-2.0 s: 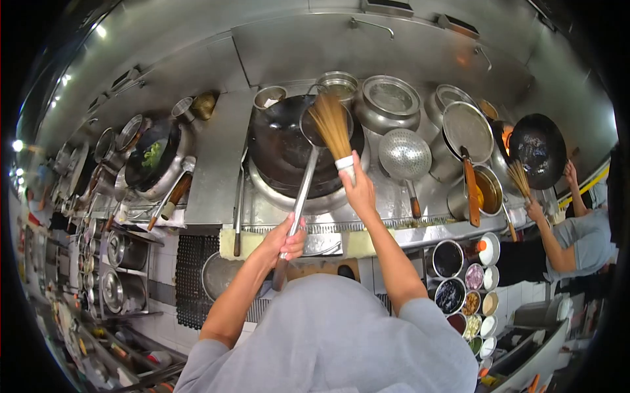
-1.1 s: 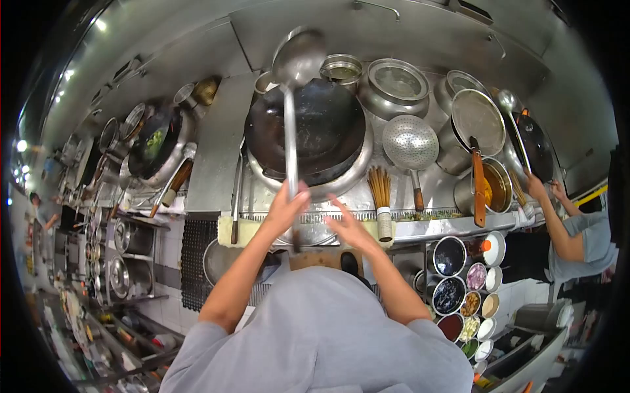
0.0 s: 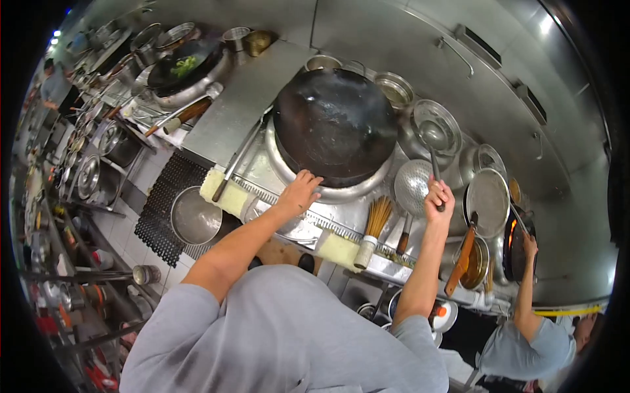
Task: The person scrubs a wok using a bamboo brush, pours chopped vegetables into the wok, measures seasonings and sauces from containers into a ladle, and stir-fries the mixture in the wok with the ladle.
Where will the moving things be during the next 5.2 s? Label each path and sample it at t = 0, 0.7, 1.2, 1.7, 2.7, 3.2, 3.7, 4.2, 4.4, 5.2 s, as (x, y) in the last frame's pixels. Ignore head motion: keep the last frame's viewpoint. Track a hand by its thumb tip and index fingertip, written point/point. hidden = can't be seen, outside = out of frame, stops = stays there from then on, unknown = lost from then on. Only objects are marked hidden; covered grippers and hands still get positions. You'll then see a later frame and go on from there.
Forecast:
long steel ladle: (434, 159) (291, 223) (259, 216) (302, 182) (389, 167) (460, 193) (471, 164) (495, 212) (500, 232) (475, 266)
perforated steel skimmer: (414, 189) (414, 189) (414, 189) (414, 189) (414, 189) (414, 189) (414, 189) (421, 188) (424, 187) (432, 181)
left hand: (318, 198)/(322, 178) (301, 198)/(302, 172) (273, 180)/(271, 177) (279, 171)/(276, 166) (275, 203)/(279, 188) (275, 221)/(276, 219) (410, 238)/(404, 240) (416, 212)/(414, 214) (400, 219)/(396, 216) (413, 200)/(410, 202)
right hand: (442, 183)/(435, 177) (362, 286)/(355, 266) (339, 272)/(329, 253) (338, 213)/(342, 199) (356, 221)/(377, 205) (424, 212)/(432, 207) (450, 175)/(449, 175) (460, 229)/(457, 225) (468, 251)/(464, 245) (430, 270)/(431, 259)

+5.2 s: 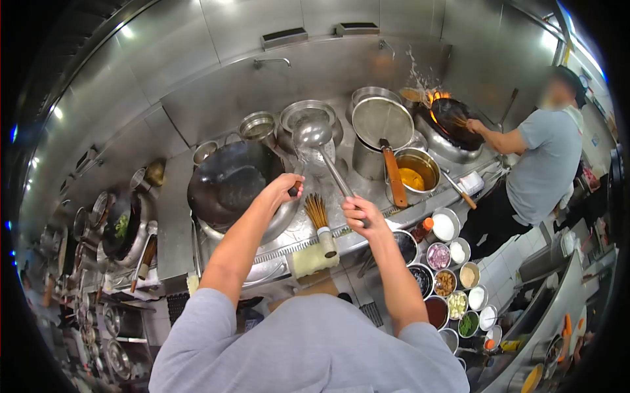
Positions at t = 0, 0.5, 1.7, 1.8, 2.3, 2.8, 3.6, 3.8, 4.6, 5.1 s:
bamboo wok brush: (320, 222) (320, 222) (325, 205) (325, 192) (307, 198) (229, 191) (242, 179) (258, 173) (256, 178) (238, 184)
long steel ladle: (331, 165) (352, 162) (288, 197) stops
left hand: (302, 178)/(300, 181) (323, 184)/(322, 188) (233, 237)/(224, 224) (238, 240)/(228, 225) (240, 244)/(232, 222) (231, 244)/(224, 227) (229, 236)/(229, 227) (228, 233)/(229, 225) (239, 239)/(232, 221) (235, 243)/(229, 227)
right hand: (347, 204)/(343, 197) (352, 221)/(359, 203) (324, 228)/(330, 210) (319, 222)/(327, 200) (286, 222)/(304, 210) (238, 203)/(233, 186) (249, 194)/(246, 179) (260, 182)/(252, 167) (262, 169)/(251, 159) (247, 191)/(243, 180)

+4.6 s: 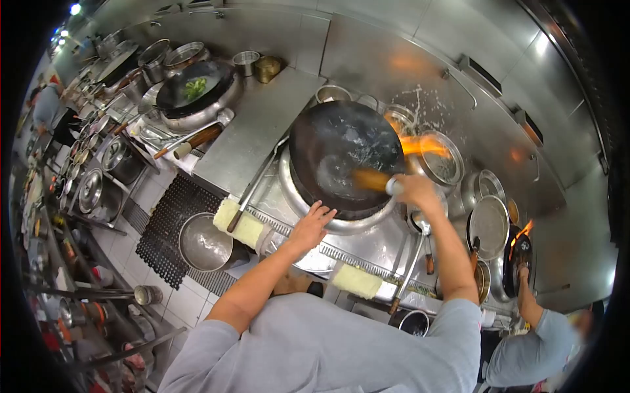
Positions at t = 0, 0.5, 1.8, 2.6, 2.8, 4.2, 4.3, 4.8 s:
bamboo wok brush: (380, 183) (355, 168) (331, 163) (351, 190) (341, 165) (368, 172) (351, 153) (324, 145)
large black wok: (346, 159) (343, 165) (333, 150) (339, 158) (343, 161) (341, 155) stops
left hand: (326, 229)/(335, 210) (321, 233)/(329, 214) (283, 172)/(282, 168) (312, 204)/(308, 203) (310, 201)/(306, 200) (314, 202)/(309, 201) (316, 200)/(310, 201) (319, 204)/(311, 204)
right hand: (401, 191)/(398, 169) (366, 189)/(369, 173) (344, 180)/(346, 162) (369, 196)/(365, 180) (354, 183)/(354, 166) (373, 188)/(379, 171) (356, 176)/(364, 160) (335, 165)/(344, 147)

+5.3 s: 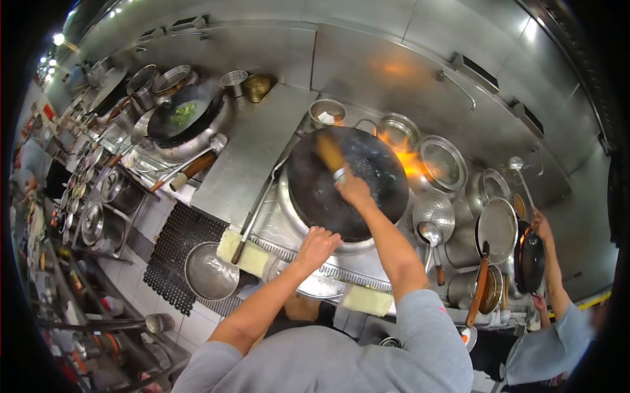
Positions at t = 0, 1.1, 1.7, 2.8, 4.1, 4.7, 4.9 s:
bamboo wok brush: (334, 162) (351, 232) (323, 244) (421, 228) (362, 219) (398, 154) (310, 180)
large black wok: (346, 183) (343, 182) (335, 206) (345, 247) (348, 186) (341, 186) (341, 184)
left hand: (340, 243)/(334, 244) (314, 251)/(318, 236) (317, 274)/(310, 274) (301, 276)/(288, 286) (334, 252)/(340, 241) (343, 249)/(344, 247) (347, 250)/(348, 247)
right hand: (341, 184)/(352, 167) (372, 249)/(369, 222) (349, 271)/(353, 241) (412, 245)/(424, 231) (383, 226)/(380, 204) (372, 177)/(390, 166) (328, 201)/(337, 180)

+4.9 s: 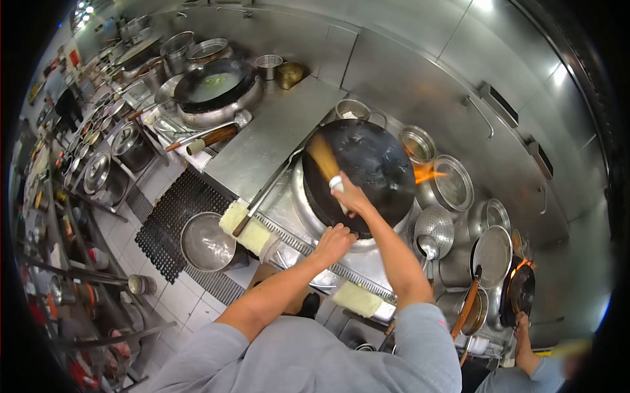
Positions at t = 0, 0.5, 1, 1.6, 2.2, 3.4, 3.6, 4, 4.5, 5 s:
bamboo wok brush: (329, 169) (417, 171) (394, 189) (345, 205) (390, 160) (431, 250) (385, 275) stops
large black wok: (358, 177) (361, 178) (361, 181) (365, 181) (364, 181) (356, 182) (361, 186) (369, 192) (363, 184) (366, 184)
left hand: (352, 241)/(353, 239) (337, 247)/(347, 229) (336, 250)/(348, 231) (335, 255)/(348, 234) (335, 253)/(349, 231) (322, 254)/(336, 240) (324, 257)/(340, 241) (333, 245)/(345, 231) (341, 243)/(348, 236) (329, 250)/(342, 233)
right hand: (342, 192)/(354, 174) (406, 202)/(422, 187) (394, 218)/(407, 198) (369, 218)/(373, 201) (376, 182)/(394, 172) (417, 257)/(424, 256) (376, 289)/(388, 288) (364, 339)/(375, 333) (306, 382)/(313, 378) (266, 390)/(274, 388)

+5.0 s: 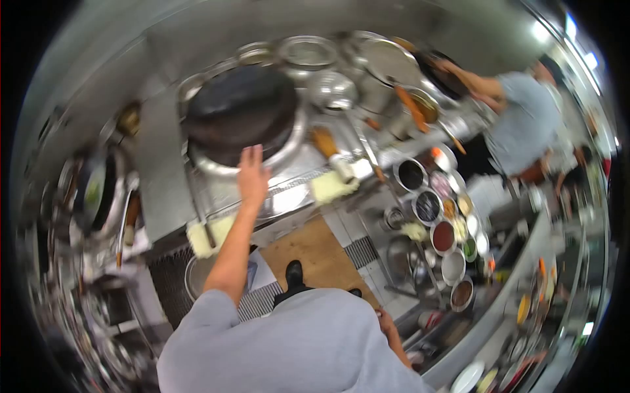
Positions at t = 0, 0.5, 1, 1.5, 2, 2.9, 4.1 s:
long steel ladle: (356, 130) (356, 130) (356, 130) (356, 130) (356, 130) (362, 143) (252, 62)
left hand: (267, 169)/(259, 147) (360, 276)/(361, 264) (339, 304)/(337, 295) (321, 315)/(317, 308) (287, 275)/(284, 270) (278, 164)/(271, 145) (258, 157)/(260, 155)
right hand: (373, 314)/(375, 307) (399, 330)/(401, 322) (391, 342)/(392, 337) (384, 340)/(384, 334) (389, 256)/(389, 247) (371, 174)/(373, 165) (282, 81)/(278, 65)

